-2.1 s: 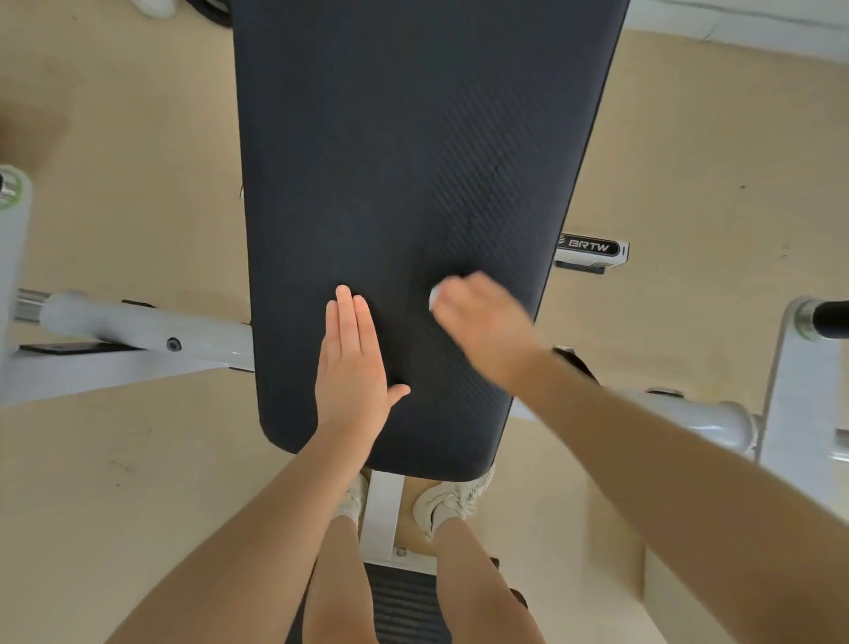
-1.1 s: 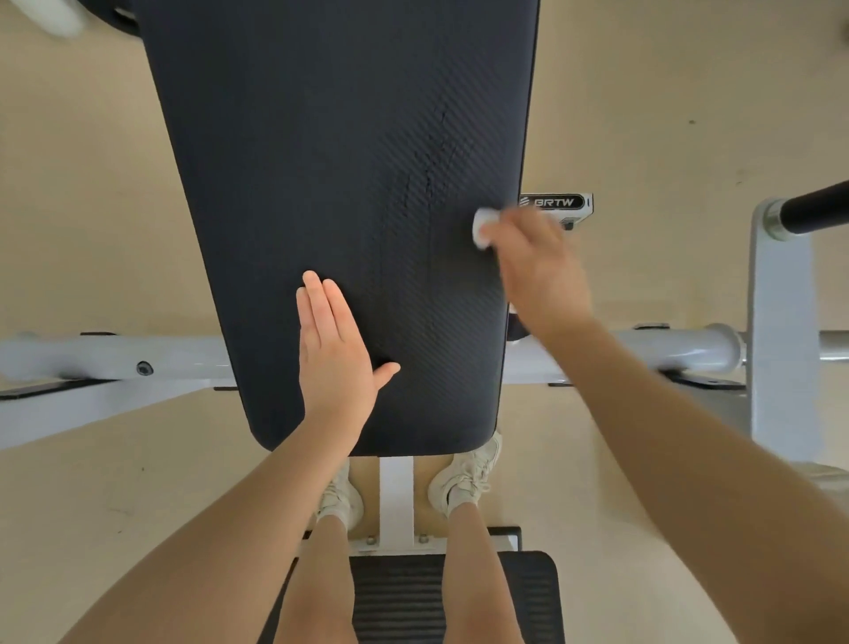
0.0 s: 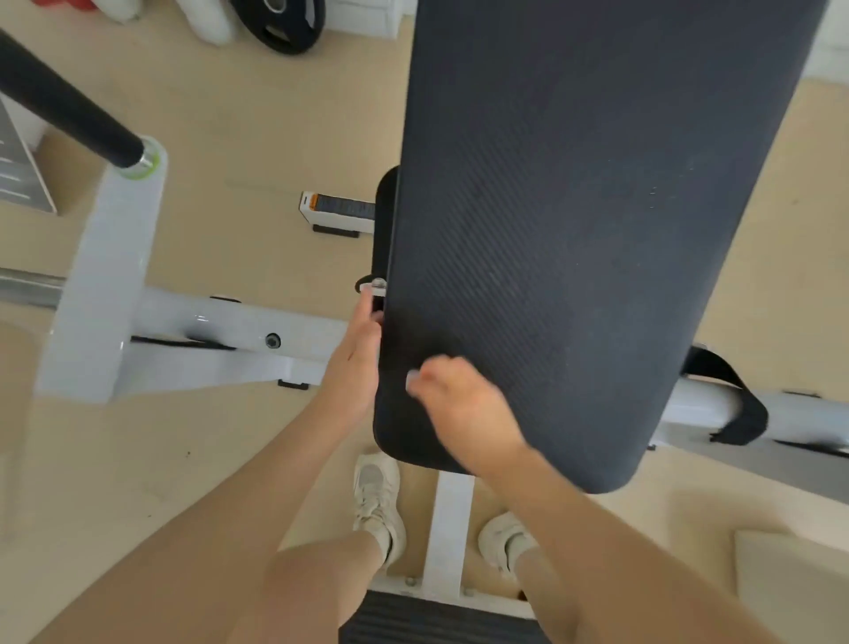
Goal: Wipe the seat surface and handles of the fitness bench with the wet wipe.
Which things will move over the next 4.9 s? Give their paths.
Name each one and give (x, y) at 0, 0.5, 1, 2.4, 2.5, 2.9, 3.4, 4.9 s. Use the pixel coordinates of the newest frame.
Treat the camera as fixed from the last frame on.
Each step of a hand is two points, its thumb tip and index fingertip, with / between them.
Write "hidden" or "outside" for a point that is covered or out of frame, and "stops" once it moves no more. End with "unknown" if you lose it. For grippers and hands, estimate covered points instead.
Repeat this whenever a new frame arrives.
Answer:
white wet wipe: (411, 380) (395, 395) (379, 411) (468, 317) (453, 374) (482, 419) (479, 402) (576, 300)
left hand: (383, 317)/(387, 283) (380, 311)/(411, 293) (347, 352)/(388, 323) (419, 428)/(406, 345) (419, 429)/(404, 347) (419, 429)/(439, 380) (454, 452)/(454, 377) (516, 430)/(518, 345)
right hand: (428, 419)/(417, 397) (425, 426)/(405, 417) (406, 416)/(392, 415) (487, 326)/(475, 320) (472, 380)/(457, 376) (506, 431)/(489, 432) (498, 408)/(482, 391) (607, 317)/(587, 298)

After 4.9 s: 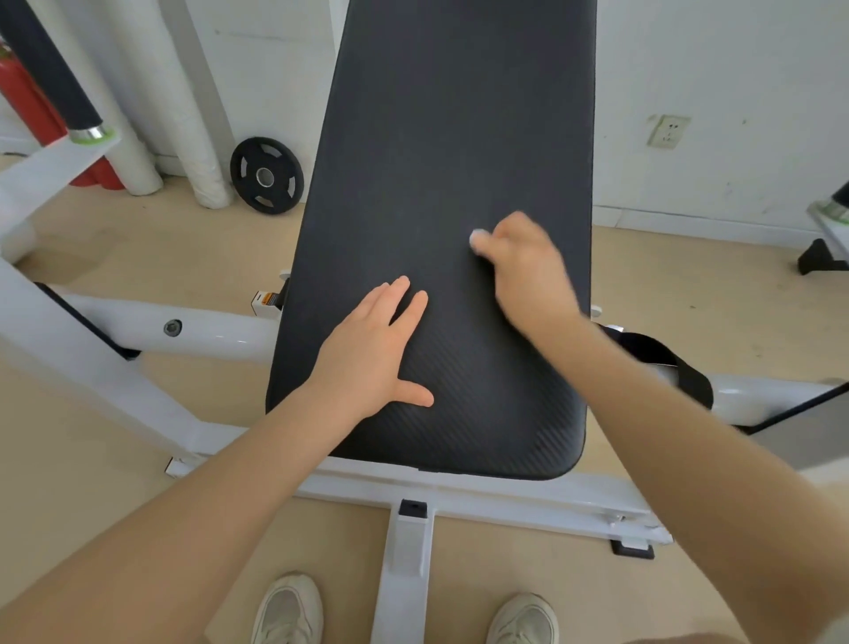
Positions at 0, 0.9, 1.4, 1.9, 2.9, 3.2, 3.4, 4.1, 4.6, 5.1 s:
white wet wipe: (476, 240) (527, 261) (556, 274) (548, 313) (509, 363) (401, 353) (489, 301) (297, 356) (432, 239) (346, 232)
left hand: (437, 388)/(425, 278) (484, 378)/(478, 266) (484, 380)/(482, 266) (481, 380)/(477, 267) (352, 452)/(353, 346) (349, 430)/(326, 336) (325, 372)/(288, 309) (239, 345)/(263, 317) (250, 335)/(277, 335) (258, 316)/(289, 300)
right hand: (506, 251)/(486, 242) (553, 270)/(528, 257) (567, 288)/(545, 275) (557, 314)/(559, 325) (529, 375)/(523, 355) (410, 380)/(405, 361) (496, 296)/(493, 312) (306, 392)/(295, 351) (448, 257)/(432, 270) (360, 247)/(354, 220)

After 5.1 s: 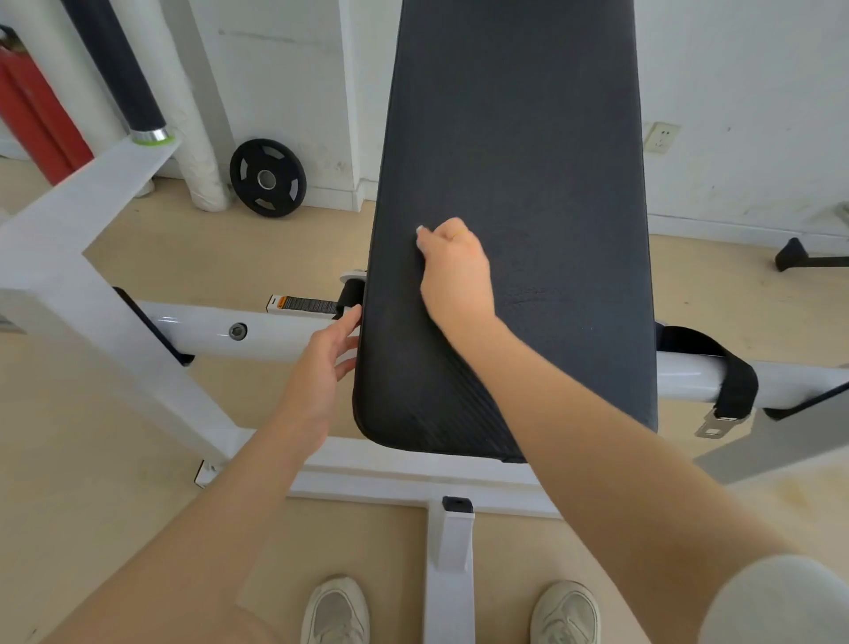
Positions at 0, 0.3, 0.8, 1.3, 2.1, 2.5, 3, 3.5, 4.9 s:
white wet wipe: (419, 232) (415, 295) (408, 407) (604, 426) (396, 174) (375, 197) (365, 147) (393, 72) outside
left hand: (348, 316)/(372, 300) (340, 347)/(376, 330) (343, 402)/(370, 366) (358, 405)/(367, 361) (345, 207)/(347, 178) (384, 213)/(379, 217) (387, 214)/(382, 226) (385, 135)/(389, 161) outside
right hand: (435, 247)/(425, 222) (391, 406)/(363, 393) (429, 458)/(408, 430) (584, 444)/(572, 446) (398, 157)/(372, 150) (372, 181)/(359, 197) (382, 137)/(374, 155) (390, 48)/(396, 73) outside

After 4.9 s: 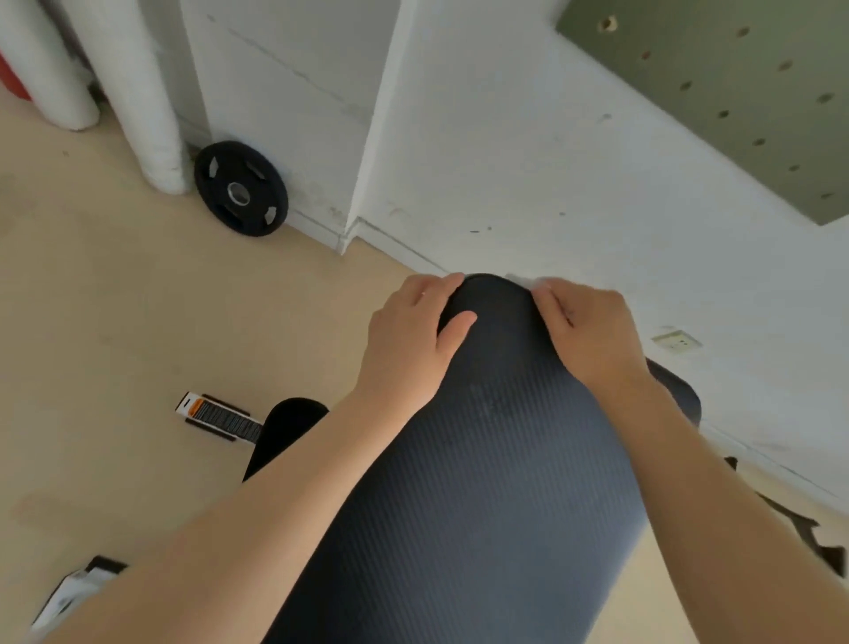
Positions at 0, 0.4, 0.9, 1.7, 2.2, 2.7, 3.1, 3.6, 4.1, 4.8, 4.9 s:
white wet wipe: (523, 280) (503, 269) (524, 282) (713, 427) (596, 628) outside outside outside outside outside outside
left hand: (466, 303)/(454, 266) (474, 306)/(470, 265) (474, 306)/(468, 267) (662, 392)/(679, 355) (624, 550)/(664, 526) outside/(580, 641) outside/(576, 638) outside outside outside outside
right hand: (540, 282)/(543, 318) (501, 303)/(513, 272) (523, 308)/(536, 277) (727, 428)/(681, 428) (606, 642)/(567, 619) outside outside outside outside outside outside

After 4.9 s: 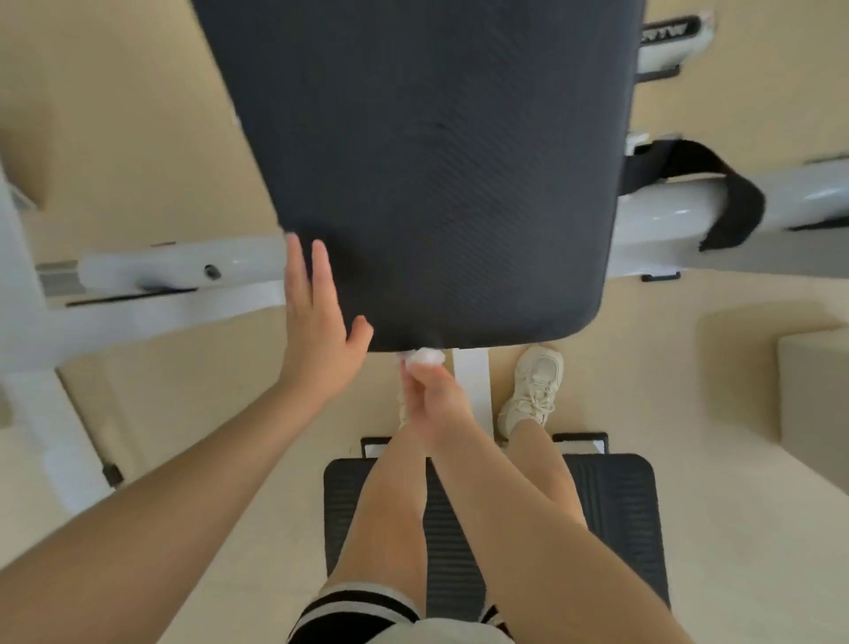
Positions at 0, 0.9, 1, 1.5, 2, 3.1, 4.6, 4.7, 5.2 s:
white wet wipe: (424, 357) (301, 308) (281, 260) outside outside outside outside outside outside
left hand: (360, 315)/(322, 245) (242, 336)/(262, 309) (220, 334)/(239, 308) outside outside outside outside outside outside
right hand: (403, 371)/(412, 367) (308, 306)/(298, 297) (285, 251)/(292, 252) outside unknown

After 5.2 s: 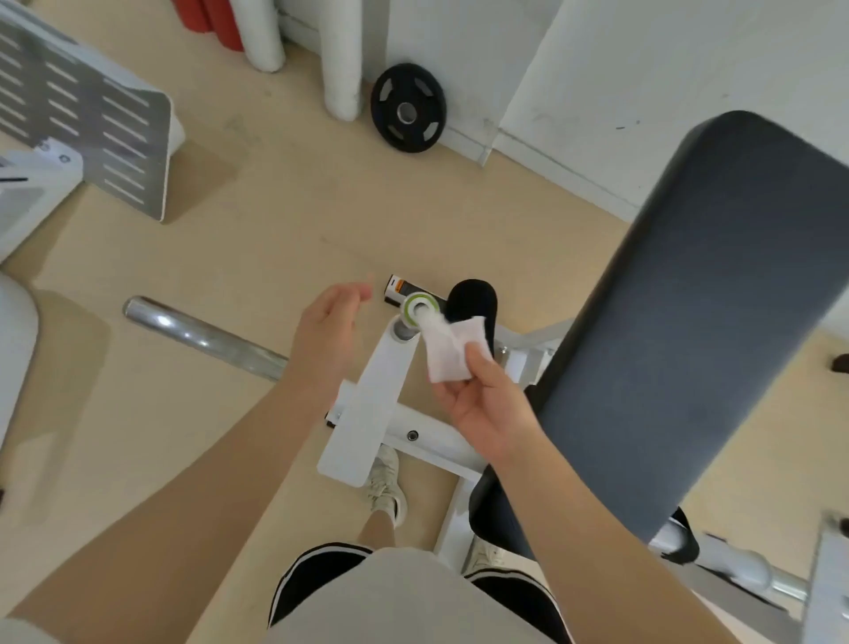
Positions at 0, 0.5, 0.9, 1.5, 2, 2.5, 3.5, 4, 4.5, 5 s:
white wet wipe: (452, 345) (646, 410) (755, 512) outside outside outside outside outside outside outside
left hand: (353, 290)/(376, 289) (630, 381)/(624, 394) (756, 481)/(759, 479) outside outside outside outside outside outside outside
right hand: (458, 347)/(443, 338) (663, 398)/(682, 390) (771, 519)/(776, 515) outside outside outside outside outside outside outside/(846, 523)

